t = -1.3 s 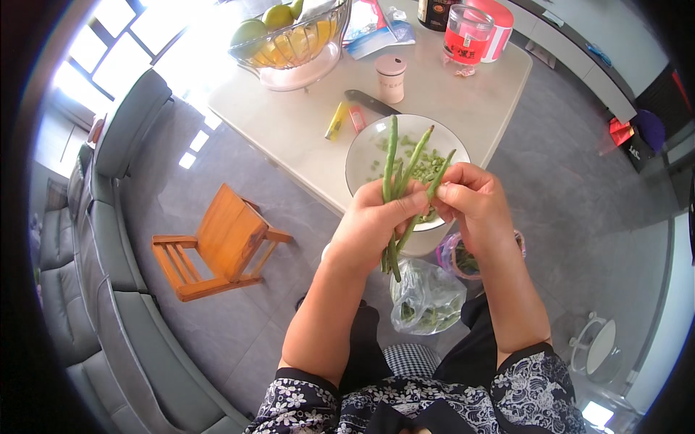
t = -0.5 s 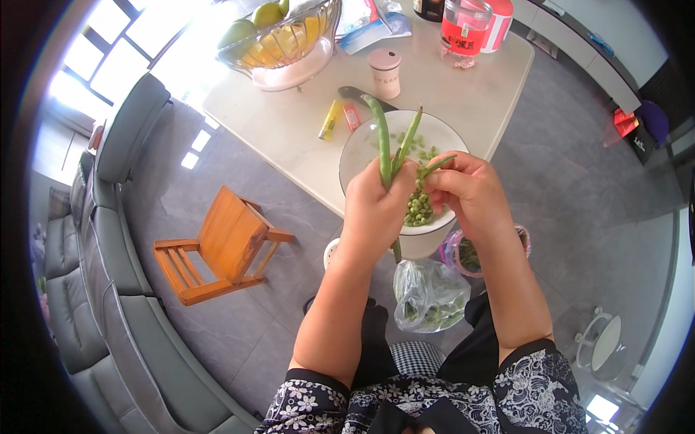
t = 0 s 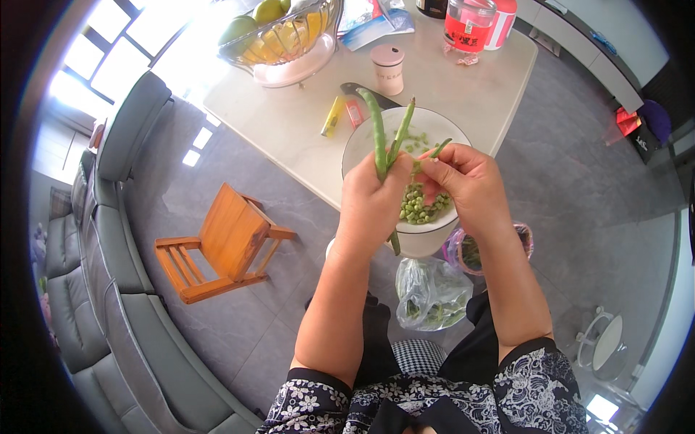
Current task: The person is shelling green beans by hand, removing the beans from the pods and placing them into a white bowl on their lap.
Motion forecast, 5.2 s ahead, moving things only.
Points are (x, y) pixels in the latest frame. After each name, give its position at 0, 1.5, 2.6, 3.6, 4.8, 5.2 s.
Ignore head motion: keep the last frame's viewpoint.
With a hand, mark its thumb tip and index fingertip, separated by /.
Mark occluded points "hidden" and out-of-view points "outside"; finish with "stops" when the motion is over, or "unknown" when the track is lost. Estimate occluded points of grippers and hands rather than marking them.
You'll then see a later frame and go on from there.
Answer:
green bean pod: (392, 157) (398, 169) (409, 179) (416, 171) (409, 164) (412, 164)
thick green bean pod: (381, 170) (384, 181) (398, 184) (407, 183) (395, 182) (396, 182)
left hand: (406, 157)/(407, 165) (419, 179)/(417, 177) (413, 177)/(407, 172) (411, 178)/(410, 168) (409, 176)/(402, 165) (409, 176)/(408, 161)
right hand: (426, 160)/(426, 168) (429, 172)/(430, 156) (438, 163)/(437, 155) (426, 169)/(422, 156) stops

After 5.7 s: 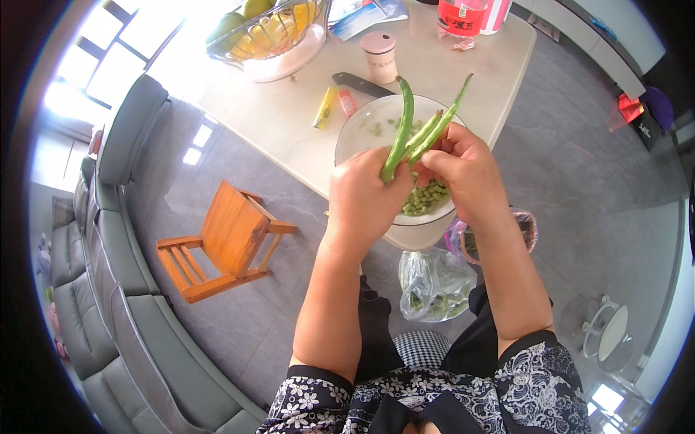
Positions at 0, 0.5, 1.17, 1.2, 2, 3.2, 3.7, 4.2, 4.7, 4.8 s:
green bean pod: (422, 148) (431, 149) (432, 138) (432, 138) (433, 140) (422, 123) (428, 117) (405, 110) (384, 112) (385, 114)
green bean pod: (404, 153) (408, 153) (409, 152) (409, 152) (403, 153) (395, 148) (381, 157) (392, 155) (371, 150) (370, 153)
thick green bean pod: (388, 174) (388, 174) (390, 175) (390, 175) (385, 173) (378, 170) (368, 165) (379, 171) (361, 166) (360, 167)
left hand: (402, 168)/(396, 157) (399, 172)/(399, 157) (405, 167)/(398, 163) (405, 168)/(398, 163) (399, 167)/(395, 163) (394, 161)/(389, 151) (390, 164)/(392, 152) (399, 161)/(400, 145) (388, 156)/(386, 142) (390, 160)/(387, 145)
right hand: (429, 153)/(423, 143) (431, 157)/(424, 147) (431, 148)/(418, 144) (430, 149)/(418, 145) (421, 160)/(409, 150) (421, 160)/(412, 152) (415, 159)/(411, 158) (417, 160)/(410, 150) (423, 165)/(413, 154) (424, 162)/(415, 148)

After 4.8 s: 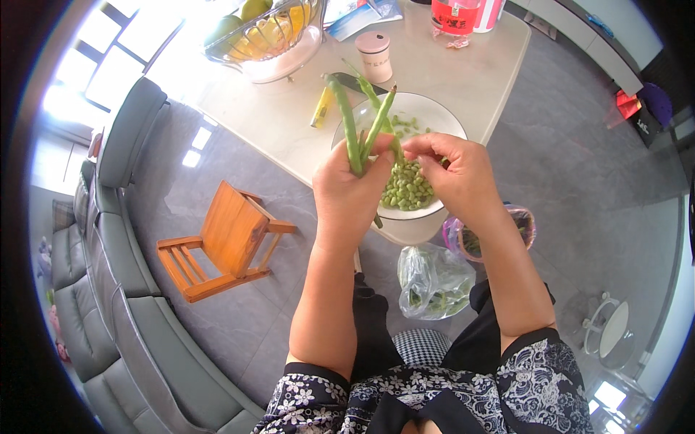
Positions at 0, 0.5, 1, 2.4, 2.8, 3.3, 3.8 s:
green bean pod: (380, 111) (497, 148) hidden hidden hidden hidden hidden
green bean pod: (366, 150) (385, 178) (412, 199) (427, 179) (418, 197) (427, 155) (419, 151)
thick green bean pod: (356, 163) (378, 186) (397, 205) (400, 178) (401, 189) (407, 163) (397, 162)
left hand: (385, 156)/(382, 141) (393, 156)/(416, 161) (416, 172)/(430, 174) (423, 168)/(430, 180) (421, 159)/(438, 177) (422, 154)/(424, 159) (412, 152)/(413, 161)
right hand: (419, 157)/(410, 144) (492, 163)/(490, 161) (503, 210)/(502, 203) (440, 165)/(438, 164) (449, 156)/(449, 157) (437, 163)/(439, 166) (426, 152)/(428, 158)

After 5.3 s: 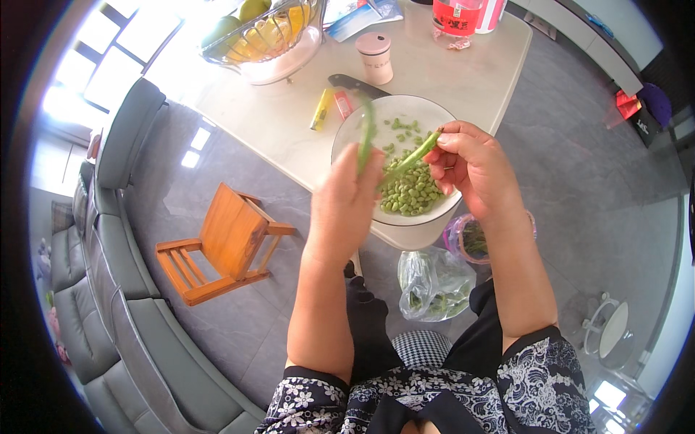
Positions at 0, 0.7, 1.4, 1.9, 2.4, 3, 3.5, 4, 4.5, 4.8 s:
green bean pod: (393, 174) (413, 161) (412, 159) (414, 163) (414, 165) (411, 169) (413, 161) (416, 154) (383, 188) (413, 167)
thick green bean pod: (363, 163) (390, 181) (389, 182) (387, 181) (386, 179) (389, 180) (375, 173) (379, 171) (355, 165) (382, 169)
left hand: (379, 162)/(378, 160) (408, 170)/(401, 162) (402, 171)/(399, 164) (403, 169)/(403, 157) (403, 176)/(396, 166) (399, 170)/(393, 167) (403, 173)/(395, 164) (413, 164)/(403, 157) (387, 157)/(384, 158) (406, 160)/(400, 159)
right hand: (442, 137)/(435, 139) (431, 145)/(423, 150) (420, 160)/(416, 154) (428, 154)/(424, 147) (428, 152)/(424, 147) (426, 158)/(422, 149) (427, 153)/(421, 150) (428, 155)/(422, 147) (410, 162)/(400, 153) (429, 160)/(418, 152)

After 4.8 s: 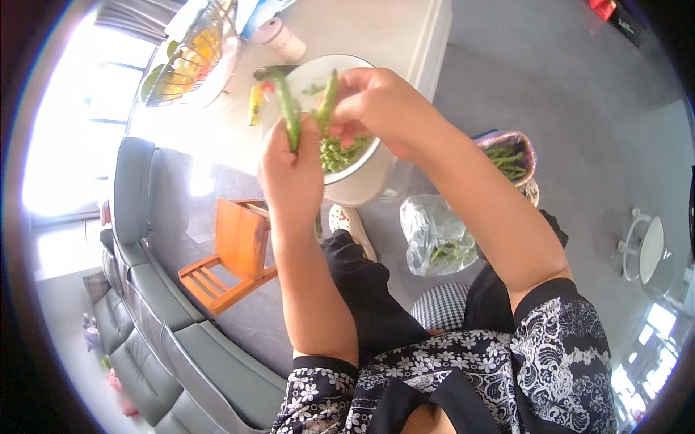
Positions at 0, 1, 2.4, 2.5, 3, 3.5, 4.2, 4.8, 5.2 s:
green bean pod: (321, 125) (314, 115) (315, 116) (318, 117) (312, 114) (312, 121) (314, 116) (317, 110) (318, 107)
left hand: (310, 121)/(312, 122) (303, 122)/(305, 127) (309, 122)/(310, 131) (306, 122)/(309, 131) (306, 130)/(301, 124) (303, 135)/(304, 115) (309, 132)/(309, 134) stops

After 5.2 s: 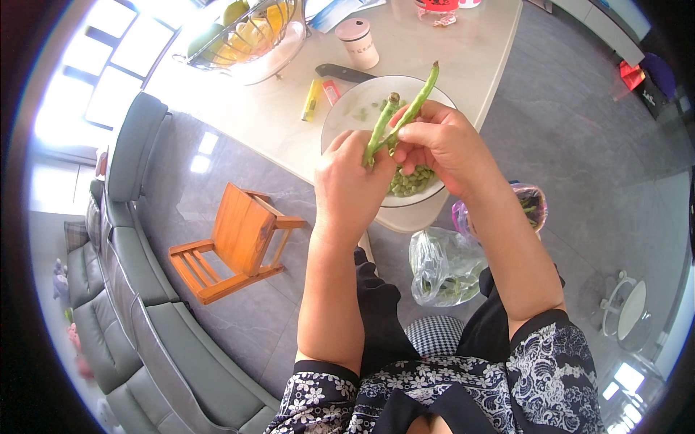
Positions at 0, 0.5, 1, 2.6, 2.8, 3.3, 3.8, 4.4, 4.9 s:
green bean pod: (399, 127) (401, 126) (406, 123) (401, 117) (403, 117) (411, 121) (416, 105) (428, 112) (443, 111)
thick green bean pod: (369, 156) (368, 157) (357, 156) (358, 158) (356, 158) (357, 156) (355, 157) (365, 156) (363, 157)
right hand: (402, 128)/(395, 126) (398, 137)/(393, 132) (403, 130)/(399, 125) (394, 140)/(386, 130) (391, 134)/(388, 129) (395, 142)/(387, 132) (403, 127)/(395, 123) (401, 134)/(391, 131) (401, 134)/(393, 128)

